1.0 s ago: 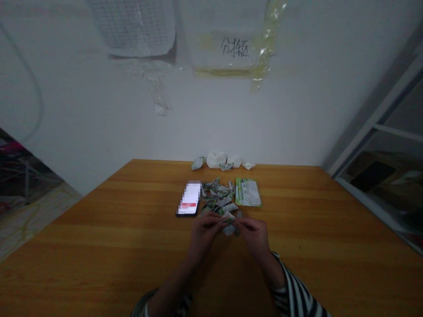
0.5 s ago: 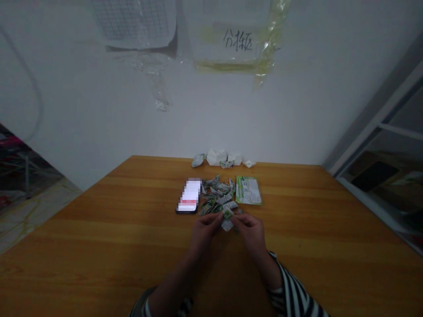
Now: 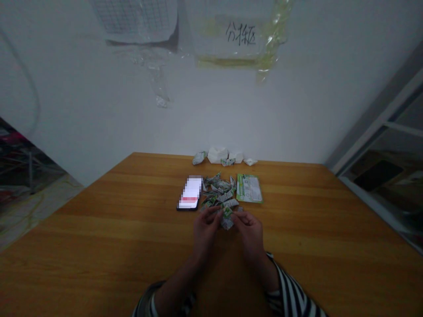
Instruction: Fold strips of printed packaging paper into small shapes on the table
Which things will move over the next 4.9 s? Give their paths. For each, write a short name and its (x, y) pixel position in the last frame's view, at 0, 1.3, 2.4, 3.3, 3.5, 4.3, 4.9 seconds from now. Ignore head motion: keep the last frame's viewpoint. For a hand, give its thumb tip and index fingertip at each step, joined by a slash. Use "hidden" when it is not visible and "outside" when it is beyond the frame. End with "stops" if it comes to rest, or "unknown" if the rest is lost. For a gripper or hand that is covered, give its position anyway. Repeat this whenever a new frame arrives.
small folded printed paper piece: (227, 217) (226, 223) (216, 210) (229, 216) stops
left hand: (225, 213)/(222, 209) (231, 221)/(229, 217) (216, 205)/(219, 214) (225, 218)/(228, 215) (226, 216)/(228, 215) (227, 216)/(227, 213) (224, 215)/(230, 221)
right hand: (232, 216)/(232, 215) (231, 218)/(233, 235) (224, 230)/(221, 216) (237, 219)/(230, 212) (235, 216)/(233, 216) (235, 214)/(236, 218) (231, 218)/(232, 223)

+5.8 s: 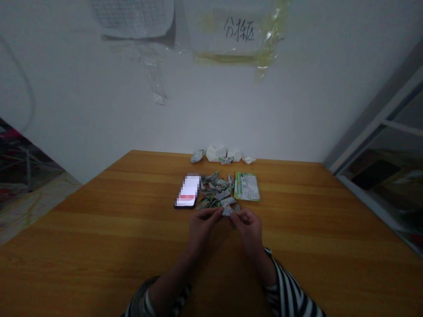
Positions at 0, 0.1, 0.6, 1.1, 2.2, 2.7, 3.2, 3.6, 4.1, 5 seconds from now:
right hand: (231, 213)/(234, 218) (231, 213)/(235, 212) (228, 218)/(228, 209) (232, 212)/(230, 213) (229, 213)/(222, 206) (230, 213)/(224, 204) (231, 212)/(224, 207) (231, 212)/(225, 206) (226, 222)/(224, 204) (226, 217)/(226, 216)

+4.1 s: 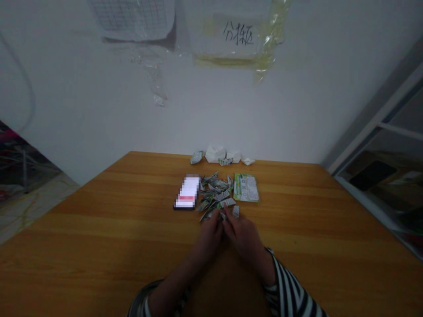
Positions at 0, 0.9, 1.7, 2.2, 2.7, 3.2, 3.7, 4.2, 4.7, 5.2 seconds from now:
left hand: (225, 223)/(229, 216) (225, 218)/(226, 212) (223, 218)/(223, 228) (222, 214)/(222, 224) (207, 206)/(211, 212) (212, 210)/(216, 214) (213, 207)/(216, 211) (227, 217)/(226, 209) (219, 209)/(223, 205) (224, 214)/(224, 215)
right hand: (225, 223)/(224, 205) (226, 218)/(226, 217) (225, 221)/(223, 222) (230, 215)/(231, 221) (228, 218)/(228, 221) (221, 228)/(218, 215) (229, 218)/(224, 217) (228, 217)/(229, 213) (232, 214)/(230, 212) (229, 218)/(229, 220)

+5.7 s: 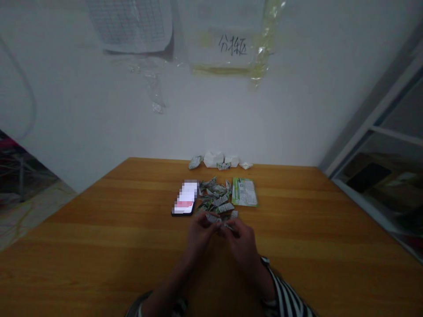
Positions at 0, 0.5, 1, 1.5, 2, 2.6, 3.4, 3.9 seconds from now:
green and white printed paper sheet: (245, 192) (245, 192) (245, 192) (245, 192) (245, 191) (246, 192) (215, 226) (215, 230)
left hand: (223, 223)/(219, 219) (206, 210)/(194, 196) (206, 211)/(200, 199) (211, 212)/(207, 201) (211, 212)/(210, 202) (213, 210)/(215, 205) (213, 210)/(214, 212) (204, 207)/(210, 209)
right hand: (222, 227)/(222, 229) (238, 212)/(238, 202) (249, 205)/(244, 200) (249, 204)/(245, 199) (252, 202)/(247, 199) (260, 200)/(254, 196) (226, 239)/(224, 242) (232, 239)/(229, 219)

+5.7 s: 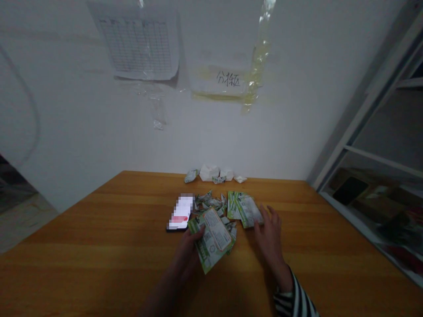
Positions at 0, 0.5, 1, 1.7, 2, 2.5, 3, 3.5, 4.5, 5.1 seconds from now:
green and white printed paper sheet: (211, 239) (219, 237) (222, 239) (223, 239) (223, 238) (226, 240) (222, 238) (221, 236) (223, 240) (224, 230)
left hand: (209, 229)/(207, 223) (215, 229)/(220, 225) (221, 237)/(224, 232) (216, 231)/(224, 232) (214, 231)/(223, 233) (217, 234)/(223, 236) (215, 230)/(221, 233) (222, 241)/(220, 236) (217, 235)/(214, 220) (218, 238)/(217, 240)
right hand: (255, 219)/(259, 206) (233, 233)/(234, 243) (235, 232)/(239, 248) (235, 234)/(238, 246) (233, 231)/(234, 233) (221, 246)/(222, 244) (226, 240)/(226, 247) unknown

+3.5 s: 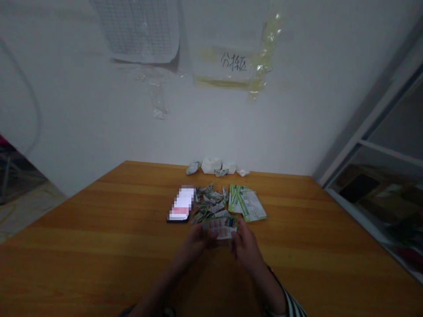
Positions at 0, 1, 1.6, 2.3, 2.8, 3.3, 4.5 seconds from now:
green and white printed paper sheet: (221, 229) (222, 233) (224, 223) (223, 224) (225, 223) (225, 224) (227, 241)
left hand: (221, 234)/(220, 229) (217, 227)/(214, 213) (217, 231)/(217, 233) (217, 224)/(209, 220) (218, 227)/(218, 217) (218, 228)/(218, 216) (226, 230)/(224, 235)

